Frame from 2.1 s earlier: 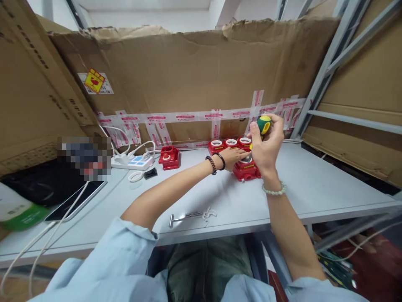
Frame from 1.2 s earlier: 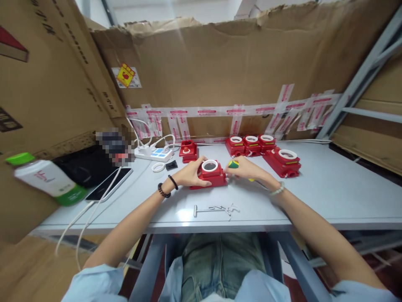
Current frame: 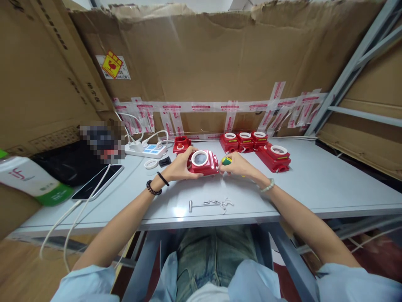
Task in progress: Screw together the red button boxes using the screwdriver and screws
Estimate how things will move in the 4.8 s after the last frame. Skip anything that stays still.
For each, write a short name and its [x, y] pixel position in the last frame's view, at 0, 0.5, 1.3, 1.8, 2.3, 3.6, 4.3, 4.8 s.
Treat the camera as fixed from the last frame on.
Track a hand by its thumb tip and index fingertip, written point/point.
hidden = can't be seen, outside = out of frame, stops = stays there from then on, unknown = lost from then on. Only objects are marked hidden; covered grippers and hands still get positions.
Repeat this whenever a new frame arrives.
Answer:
green and yellow screwdriver: [228, 162] [217, 171] [226, 176] [249, 185] [258, 190] [246, 194] [236, 193] [248, 187]
red button box with white ring: [202, 164] [192, 156] [194, 159] [197, 162] [199, 163] [201, 167] [202, 168] [204, 170]
small metal hammer with string: hidden [199, 176] [211, 185] [233, 197] [241, 201] [233, 203] [228, 205] [240, 202]
left hand: [203, 175]/[200, 153] [194, 167]/[190, 147] [196, 169]/[193, 151] [198, 172]/[196, 153] [199, 175]/[197, 155] [201, 178]/[199, 158] [203, 179]/[201, 159] [203, 180]/[202, 161]
right hand: [222, 169]/[223, 172] [213, 176]/[208, 171] [226, 185]/[226, 185] [248, 197]/[247, 198] [260, 201]/[256, 201] [238, 202]/[234, 200] [225, 198]/[224, 198] unknown

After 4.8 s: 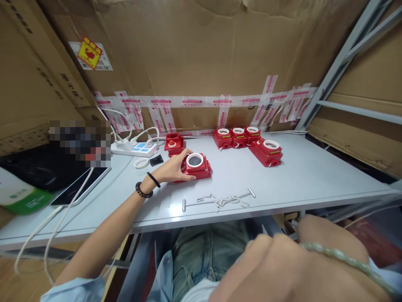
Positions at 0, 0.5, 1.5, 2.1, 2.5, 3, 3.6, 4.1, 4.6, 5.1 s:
green and yellow screwdriver: [238, 183] [271, 165] [209, 136] [204, 142] [205, 140] [203, 140] [203, 139] [209, 139] stops
left hand: [194, 178]/[192, 158] [195, 179]/[194, 159] [202, 176]/[202, 157] [202, 176]/[201, 159] [205, 162]/[205, 153] [210, 160]/[205, 162] [211, 164]/[208, 160] [212, 161]/[209, 162] [212, 160]/[204, 159] [211, 163]/[207, 157]

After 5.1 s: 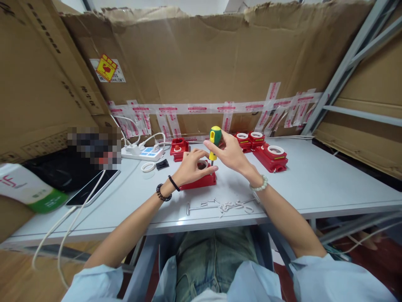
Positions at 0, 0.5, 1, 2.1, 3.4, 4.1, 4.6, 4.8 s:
green and yellow screwdriver: [214, 143] [214, 143] [215, 142] [222, 136] [221, 137] [220, 137] [221, 135] [217, 139]
left hand: [217, 168]/[212, 162] [210, 175]/[207, 173] [214, 173]/[207, 173] [218, 171]/[210, 173] [216, 189]/[214, 189] [213, 200]/[217, 203] [207, 174]/[203, 157] [209, 181]/[206, 167]
right hand: [202, 143]/[213, 145] [203, 142]/[210, 138] [204, 144]/[209, 133] [212, 134]/[219, 125] [212, 136]/[217, 128] [212, 138]/[218, 132] [211, 134]/[218, 127] [208, 137]/[217, 129]

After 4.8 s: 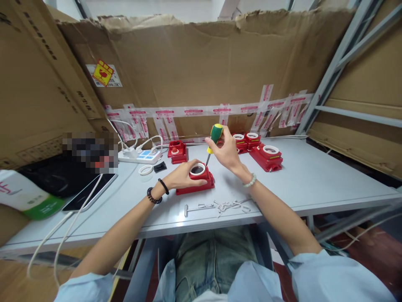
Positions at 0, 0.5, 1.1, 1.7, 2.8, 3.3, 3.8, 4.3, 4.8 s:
left hand: [207, 182]/[204, 168] [208, 184]/[206, 169] [208, 184]/[205, 169] [208, 184]/[205, 169] [213, 160]/[208, 162] [214, 159]/[205, 161] [213, 159]/[210, 157] [214, 158]/[210, 160] [214, 158]/[207, 158]
right hand: [205, 139]/[213, 130] [203, 141]/[212, 132] [203, 141]/[213, 132] [203, 139]/[211, 125] [199, 142]/[204, 134] [198, 144]/[203, 139] [199, 142]/[206, 142] stops

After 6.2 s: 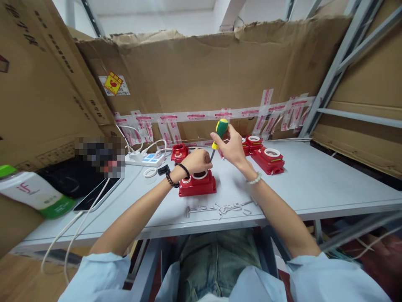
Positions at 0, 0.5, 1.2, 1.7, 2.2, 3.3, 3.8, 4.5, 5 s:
green and yellow screwdriver: [219, 135] [220, 136] [206, 139] [200, 146] [197, 146] [195, 147] [195, 145] [201, 148] [183, 152]
red button box with white ring: [197, 184] [197, 184] [199, 182] [211, 181] stops
left hand: [209, 165]/[208, 166] [207, 204]/[212, 206] [198, 187]/[196, 172] [209, 189]/[206, 177] [209, 188]/[206, 177] [204, 168]/[201, 167] [203, 167]/[202, 166] [206, 168]/[203, 164] [202, 162]/[200, 163]
right hand: [211, 133]/[219, 135] [212, 132]/[220, 134] [199, 137]/[206, 120] [195, 145]/[198, 131] [191, 147]/[192, 134] [186, 150]/[190, 145] [189, 149]/[191, 148] [187, 148]/[189, 147] [192, 150]/[190, 146]

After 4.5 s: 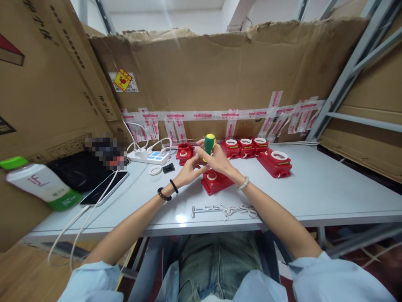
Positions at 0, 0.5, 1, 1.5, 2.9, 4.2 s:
green and yellow screwdriver: [209, 148] [189, 151] [202, 145] [207, 146] [211, 132] [211, 149]
left hand: [212, 169]/[209, 164] [209, 163]/[206, 163] [211, 164]/[209, 166] [212, 164]/[205, 164] [206, 165]/[201, 168] [216, 188]/[214, 165]
right hand: [195, 148]/[197, 147] [199, 150]/[197, 146] [196, 147]/[199, 146] [195, 147]/[199, 144] [206, 135]/[209, 127] [204, 157]/[212, 145]

